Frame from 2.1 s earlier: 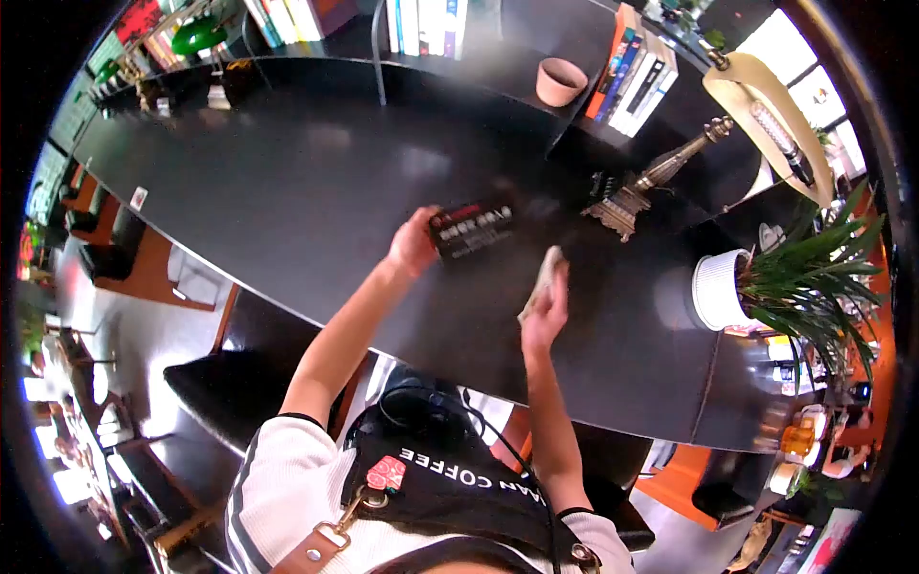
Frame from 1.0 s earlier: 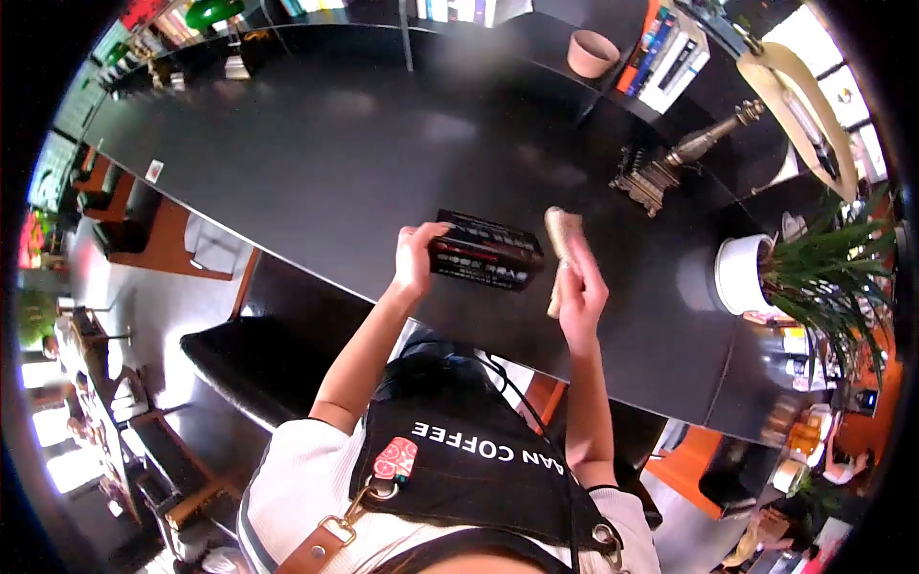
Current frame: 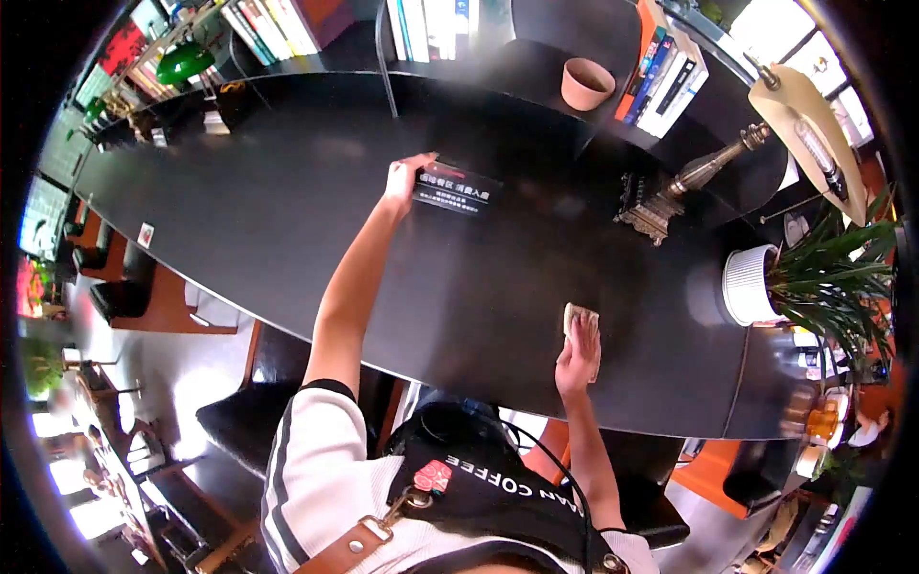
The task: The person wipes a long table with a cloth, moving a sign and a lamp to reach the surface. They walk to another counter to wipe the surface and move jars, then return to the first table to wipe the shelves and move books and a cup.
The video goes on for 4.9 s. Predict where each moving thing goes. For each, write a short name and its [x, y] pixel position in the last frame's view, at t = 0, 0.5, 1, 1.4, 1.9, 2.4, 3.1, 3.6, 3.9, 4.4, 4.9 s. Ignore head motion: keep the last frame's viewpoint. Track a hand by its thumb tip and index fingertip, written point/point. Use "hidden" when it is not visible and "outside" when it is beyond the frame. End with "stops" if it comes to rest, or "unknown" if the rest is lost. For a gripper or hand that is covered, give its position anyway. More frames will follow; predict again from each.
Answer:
small black table sign: [455, 189] [479, 168] stops
beige cleaning cloth: [580, 330] [580, 329] [580, 328] [584, 289] [463, 234] [383, 223] [389, 335] [603, 335] [633, 268] [698, 377] [686, 243]
left hand: [431, 156]/[436, 163] [455, 134]/[458, 136] [457, 135]/[462, 143] [338, 264]/[331, 261] [326, 313]/[312, 307] [325, 315]/[316, 310] [321, 316]/[308, 311] [386, 333]/[377, 318] stops
right hand: [570, 340]/[578, 318] [572, 338]/[578, 317] [568, 338]/[576, 317] [574, 300]/[589, 274] [461, 248]/[466, 220] [375, 241]/[370, 211] [389, 358]/[379, 335] [583, 346]/[601, 326] [619, 282]/[632, 260] [694, 380]/[708, 372] [691, 245]/[697, 233]

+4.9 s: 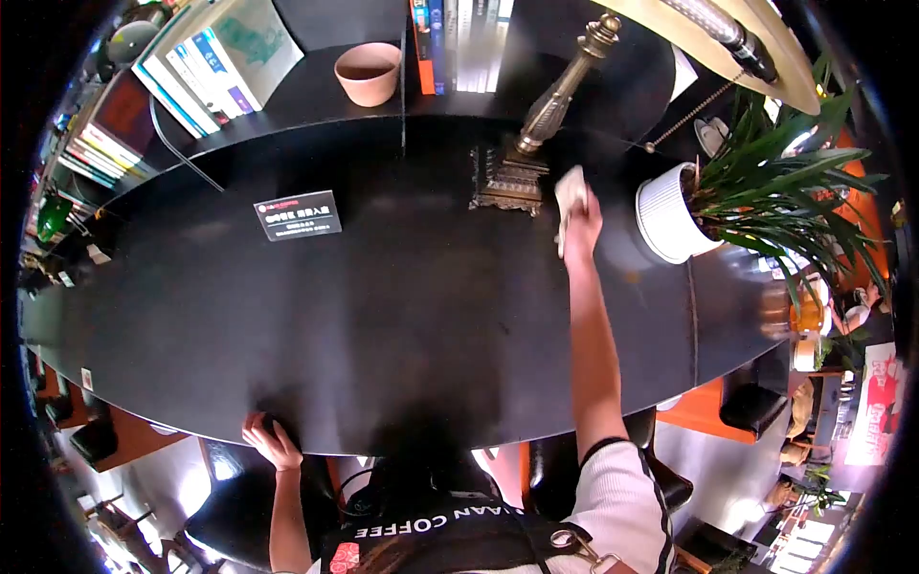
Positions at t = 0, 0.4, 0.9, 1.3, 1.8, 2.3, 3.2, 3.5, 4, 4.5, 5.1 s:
beige cleaning cloth: [570, 201] [537, 201] [536, 195] [410, 182] [474, 180] [491, 152] [494, 155] [485, 214] [525, 269] [600, 218] [564, 335]
right hand: [577, 201]/[581, 184] [539, 194]/[538, 178] [509, 200]/[535, 173] [418, 207]/[431, 179] [465, 192]/[451, 176] [518, 158]/[524, 134] [468, 163]/[475, 145] [482, 244]/[462, 214] [519, 296]/[519, 268] [585, 230]/[591, 213] [567, 359]/[578, 332]

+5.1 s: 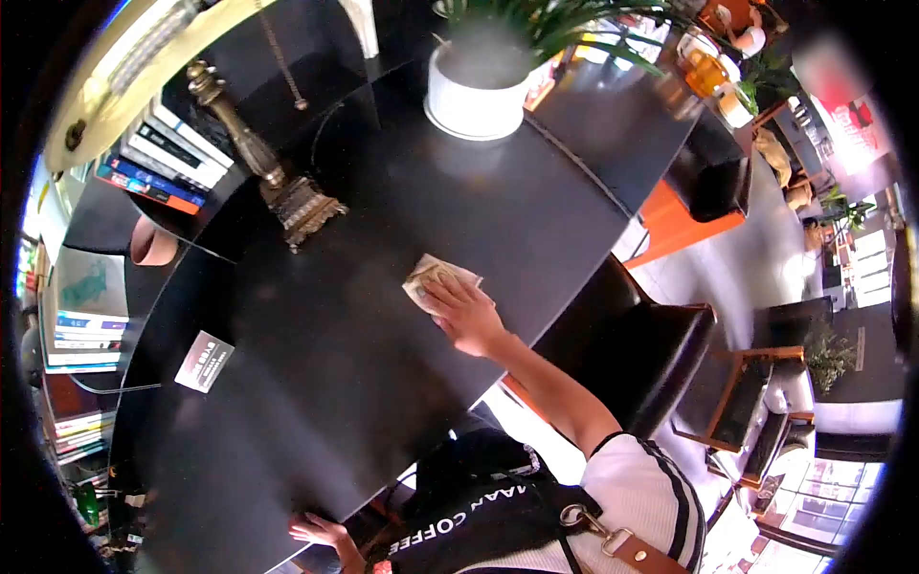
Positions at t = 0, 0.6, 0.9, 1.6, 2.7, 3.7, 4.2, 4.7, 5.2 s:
beige cleaning cloth: [438, 284] [483, 343] [445, 396] [448, 395] [445, 393] [447, 393] [449, 398] [451, 399] [443, 393]
left hand: [307, 513]/[295, 516] [310, 473]/[295, 470] [360, 423]/[349, 411] [381, 417]/[362, 400] [365, 396]/[353, 377] unknown
right hand: [459, 301]/[448, 272] [495, 346]/[484, 342] [440, 426]/[424, 403] [436, 418]/[419, 402] [434, 420]/[418, 400] [435, 423]/[420, 399] [437, 427]/[422, 405] [436, 426]/[423, 407] [440, 419]/[428, 400]

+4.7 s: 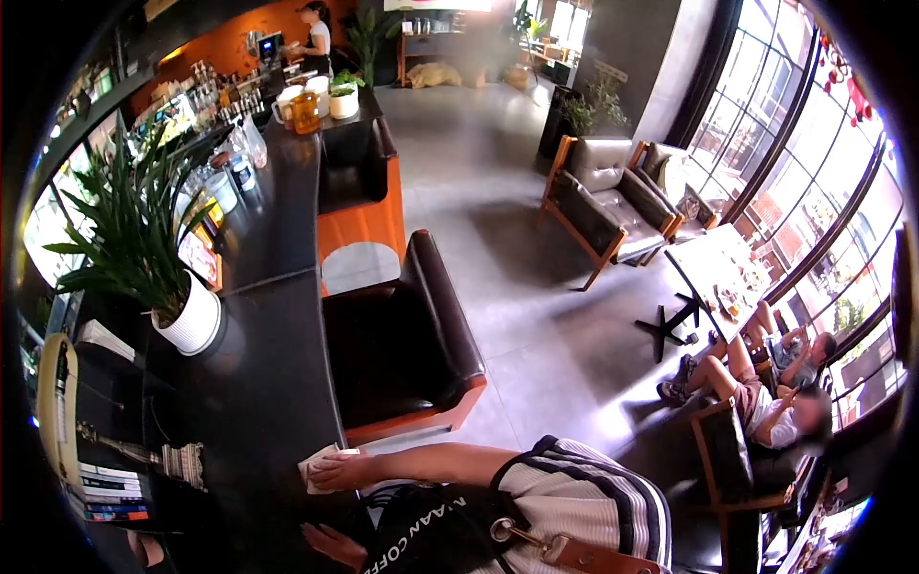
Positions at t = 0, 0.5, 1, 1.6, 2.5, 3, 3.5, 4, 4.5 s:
beige cleaning cloth: [326, 469] [319, 471] [289, 368] [281, 402] [326, 429] [486, 312] [521, 252] [521, 301] [482, 281]
right hand: [340, 491]/[320, 489] [340, 485]/[317, 483] [295, 368]/[283, 369] [303, 417]/[287, 411] [341, 436]/[318, 425] [509, 298]/[492, 301] [508, 245]/[502, 253] [551, 296]/[550, 297] [495, 266]/[483, 275]

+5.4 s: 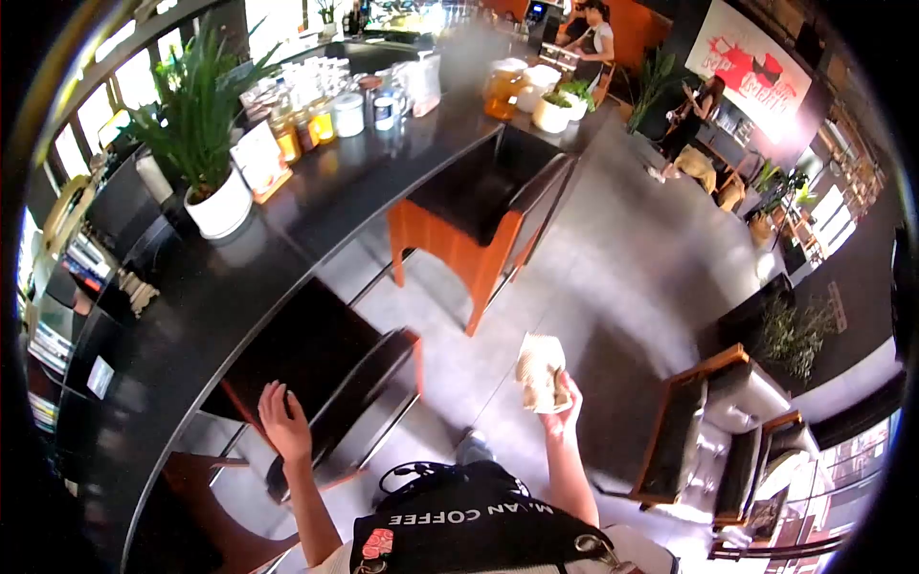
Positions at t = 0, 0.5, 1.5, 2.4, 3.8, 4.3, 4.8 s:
beige cleaning cloth: [541, 373] [514, 258] [424, 127] [387, 136] [483, 121] [359, 193] [279, 202]
left hand: [290, 397]/[282, 387] [352, 349]/[350, 352] [315, 231]/[304, 226] [309, 229]/[298, 226] [306, 236]/[295, 232] [311, 229]/[299, 225] [349, 313]/[339, 313]
right hand: [566, 373]/[553, 361] [535, 254]/[516, 254] [420, 125]/[424, 124] [387, 144]/[382, 134] [475, 125]/[479, 118] [378, 200]/[358, 199] [284, 212]/[269, 207]

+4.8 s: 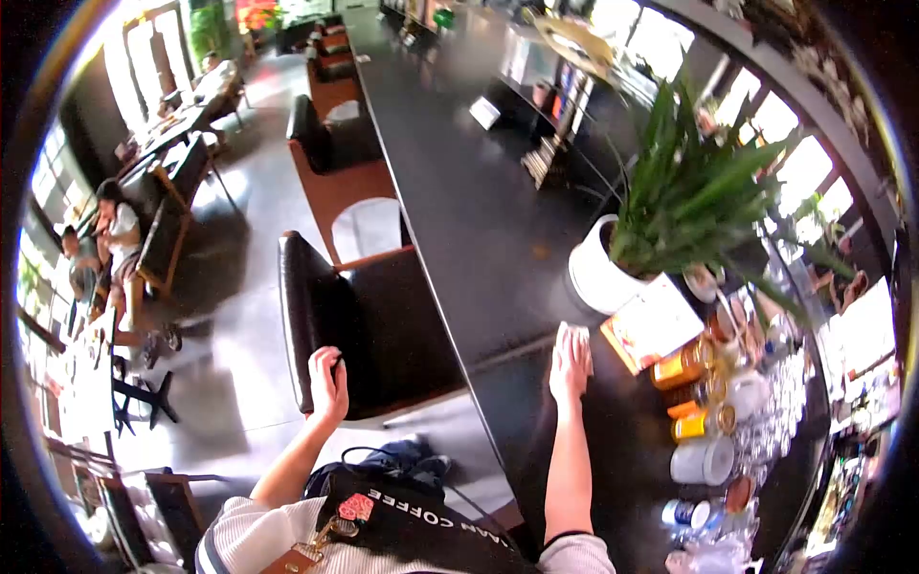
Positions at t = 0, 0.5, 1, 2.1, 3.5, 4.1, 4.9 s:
beige cleaning cloth: [573, 344] [502, 425] [391, 320] [226, 135] [290, 48] [294, 31] [306, 23]
left hand: [339, 366]/[337, 354] [267, 361]/[261, 349] [148, 370]/[150, 369] [177, 282]/[177, 285] [242, 95]/[241, 96] [262, 79]/[262, 79] [288, 0]/outside
right hand: [557, 349]/[569, 329] [473, 438]/[498, 416] [400, 319]/[398, 305] [229, 132]/[230, 134] [293, 45]/[292, 47] [297, 29]/[295, 31] [308, 22]/[308, 22]

